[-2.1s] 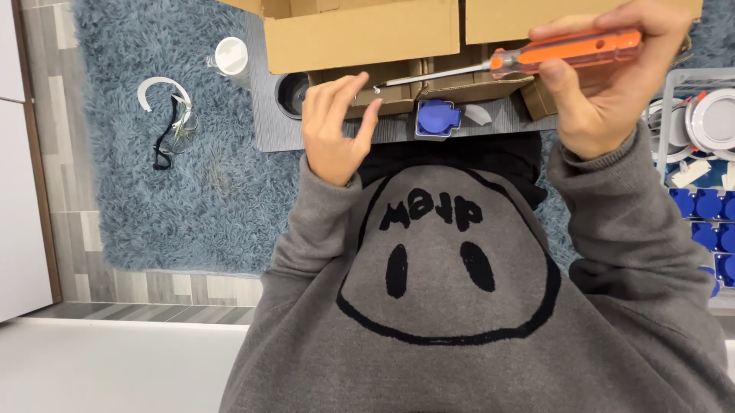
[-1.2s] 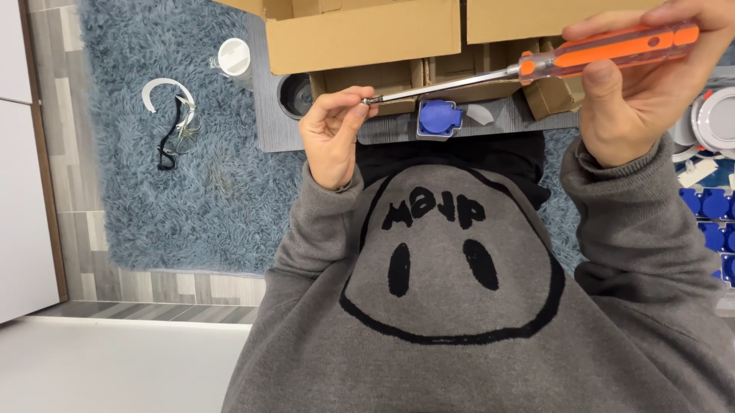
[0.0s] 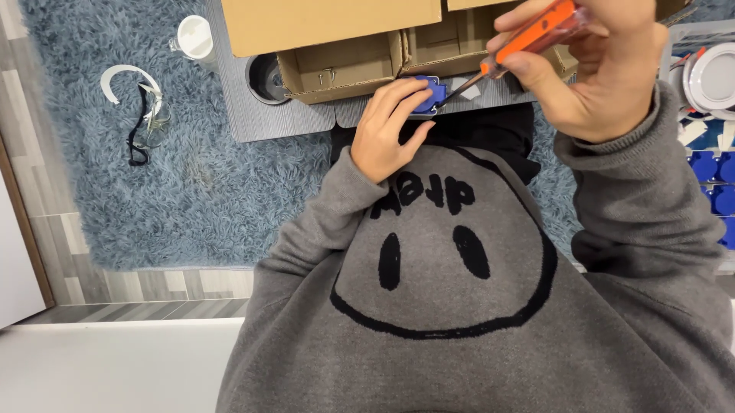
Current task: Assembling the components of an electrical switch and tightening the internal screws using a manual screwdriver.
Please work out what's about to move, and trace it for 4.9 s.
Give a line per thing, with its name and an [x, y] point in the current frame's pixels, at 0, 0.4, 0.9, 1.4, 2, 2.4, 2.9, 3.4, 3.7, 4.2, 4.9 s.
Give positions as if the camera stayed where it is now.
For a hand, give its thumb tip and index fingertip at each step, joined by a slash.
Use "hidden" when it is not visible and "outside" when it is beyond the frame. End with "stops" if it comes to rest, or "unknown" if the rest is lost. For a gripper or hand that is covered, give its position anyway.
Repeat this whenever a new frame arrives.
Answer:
orange-handled screwdriver: [514, 48] [494, 55] [481, 66] [472, 67] [475, 68] [471, 67] [466, 75] [470, 69] [479, 71] [474, 85] [471, 90]
right hand: [509, 55]/outside [481, 74]/outside [425, 102]/[467, 10] [445, 86]/[452, 22] [467, 77]/[438, 18] [443, 90]/[439, 28] [432, 95]/[433, 19] [445, 91]/[442, 30] [412, 99]/[456, 19] [468, 105]/[444, 52] [482, 101]/[442, 67]

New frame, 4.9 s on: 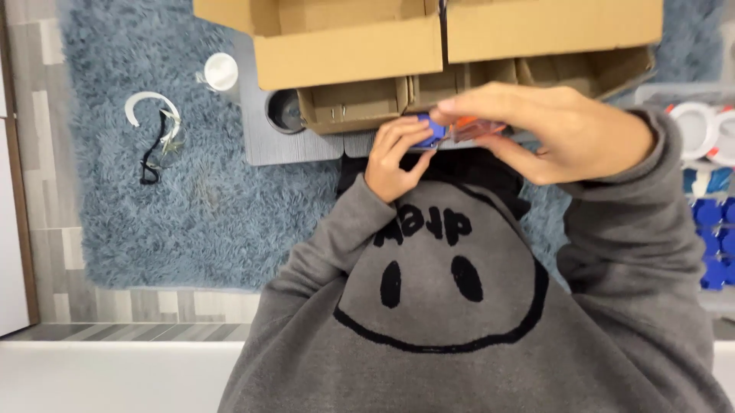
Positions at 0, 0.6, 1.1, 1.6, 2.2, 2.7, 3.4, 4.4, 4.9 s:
orange-handled screwdriver: [469, 127] [465, 119] [481, 123] [480, 124] [470, 125] [526, 126] [419, 93] [436, 104] [487, 92]
left hand: [434, 146]/[431, 130] [432, 147]/[429, 130] [431, 147]/[429, 131] [435, 148]/[432, 133] [437, 148]/[433, 134] [436, 149]/[433, 134] [436, 148]/[434, 134] [434, 148]/[436, 135] [387, 144]/[372, 128]
right hand: [478, 137]/[444, 107] [466, 135]/[452, 73] [448, 122]/[492, 73] [468, 133]/[488, 85] [462, 143]/[477, 80] [517, 110]/[555, 85] [430, 97]/[448, 77] [434, 110]/[445, 81] [527, 97]/[564, 67]

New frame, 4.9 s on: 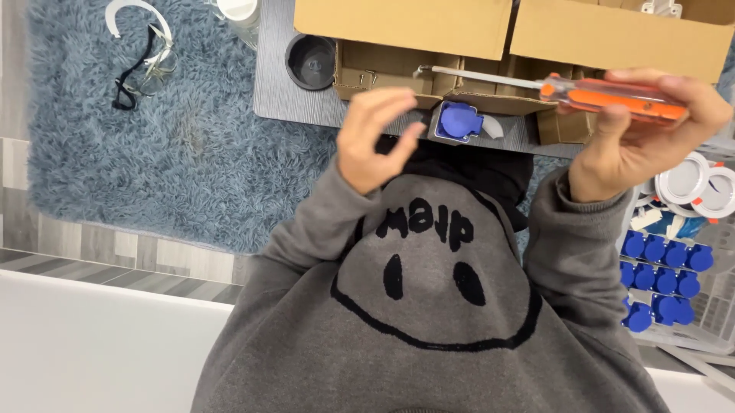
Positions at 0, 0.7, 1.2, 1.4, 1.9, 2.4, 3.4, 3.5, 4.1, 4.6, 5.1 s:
orange-handled screwdriver: [568, 92] [575, 126] [572, 142] [567, 144] [568, 148] [566, 151] [411, 118] [417, 108] [490, 101] [507, 112] [501, 111]
small silver screw: [419, 71] [410, 107] [423, 123] [421, 128] [415, 121] [415, 122] [445, 163] [465, 147] hidden hidden hidden
left hand: [423, 124]/[413, 102] [415, 111]/[418, 101] [421, 126]/[429, 117] [422, 132]/[429, 122] [414, 125]/[423, 116] [410, 125]/[421, 116] [425, 132]/[407, 63] [426, 121]/[411, 59] [494, 133]/[507, 71] [498, 115]/[530, 85] [505, 135]/[530, 81]
right hand: [617, 108]/[666, 85] [643, 138]/[680, 116] [615, 162]/[669, 134] [608, 164]/[666, 136] [618, 172]/[680, 145] [603, 176]/[657, 157] [496, 138]/[506, 112] [484, 135]/[494, 116] [454, 137]/[473, 118] stops

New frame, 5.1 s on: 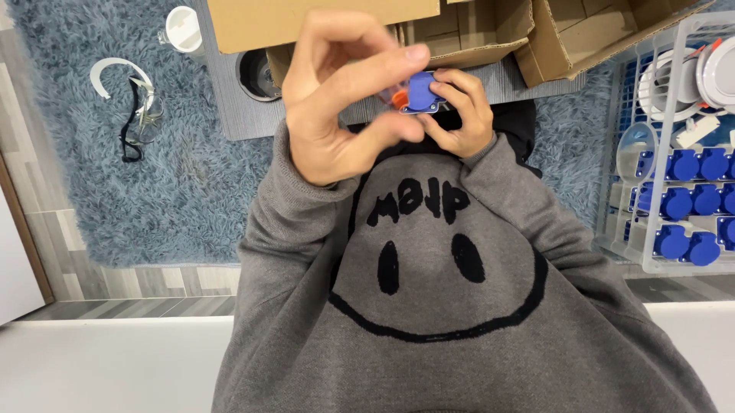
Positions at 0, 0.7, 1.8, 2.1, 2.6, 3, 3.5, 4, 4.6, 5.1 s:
orange-handled screwdriver: [397, 95] [394, 86] [396, 83] [399, 95] [397, 94] [399, 98] [403, 93] [407, 100] [404, 87] [341, 151]
left hand: [411, 120]/[419, 51] [375, 93]/[412, 39] [406, 80]/[419, 41] [422, 112]/[426, 52] [437, 125]/[416, 47] [430, 107]/[420, 50] [391, 86]/[420, 52] [408, 97]/[423, 58] [404, 92]/[414, 55] [401, 172]/[359, 104]

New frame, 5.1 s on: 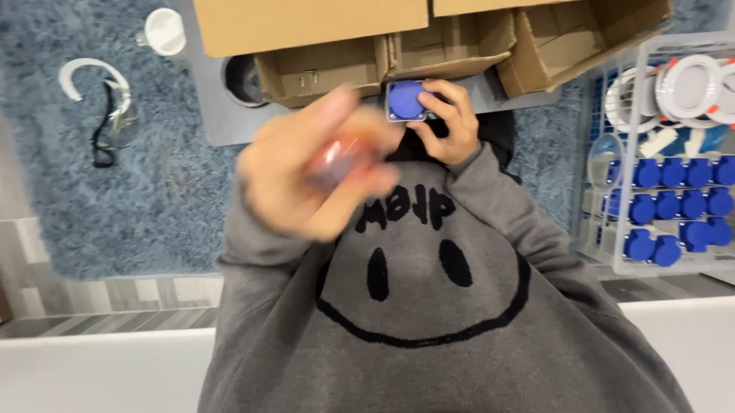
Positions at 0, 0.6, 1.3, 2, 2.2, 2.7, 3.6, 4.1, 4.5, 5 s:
orange-handled screwdriver: [342, 161] [370, 338] [330, 178] [305, 80] [319, 81] [300, 78] [337, 78] [293, 91] [224, 114] [302, 174]
small silver screw: hidden hidden hidden hidden hidden hidden hidden [317, 91] [336, 70] [419, 159]
left hand: [399, 182]/[364, 116] [312, 374]/[345, 353] [328, 379]/[367, 380] [326, 78]/[289, 50] [340, 81]/[295, 50] [320, 75]/[294, 44] [356, 80]/[337, 53] [312, 93]/[293, 67] [247, 128]/[130, 122] [311, 204]/[183, 175]
right hand: [413, 119]/[424, 96] [414, 125]/[427, 97] [412, 124]/[426, 101] [413, 125]/[424, 103] [412, 124]/[425, 102] [412, 125]/[425, 102] [412, 125]/[425, 102] [412, 124]/[425, 102] [412, 124]/[424, 100] [412, 146]/[423, 115]

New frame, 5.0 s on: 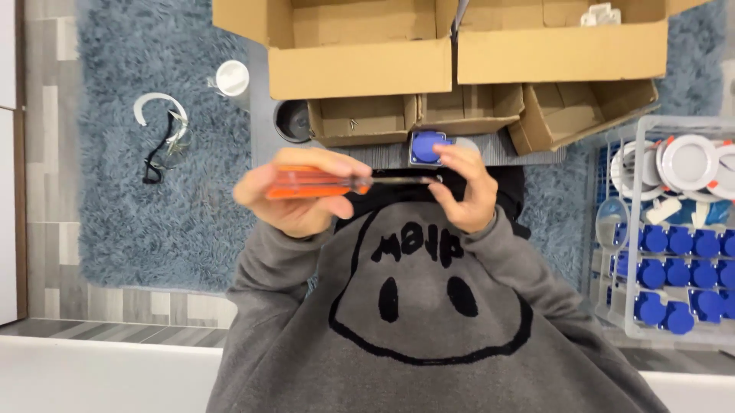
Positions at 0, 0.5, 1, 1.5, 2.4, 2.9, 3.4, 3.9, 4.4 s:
orange-handled screwdriver: [342, 182] [349, 176] [365, 179] [344, 162] [401, 106] [406, 107] [409, 113] [410, 108] [414, 104]
small silver screw: [438, 179] [428, 176] [424, 173] hidden hidden hidden hidden hidden hidden
left hand: [343, 211]/[257, 169] [358, 199]/[289, 151] [390, 198]/[343, 154] [364, 176]/[309, 136] [420, 121]/[408, 71] [392, 93]/[426, 66] [399, 102]/[433, 76] [418, 106]/[436, 75] [421, 107]/[432, 69]
right hand: [430, 181]/[441, 155] [430, 177]/[440, 170] [425, 173]/[433, 163] [408, 169]/[417, 155] [413, 168]/[419, 169] stops

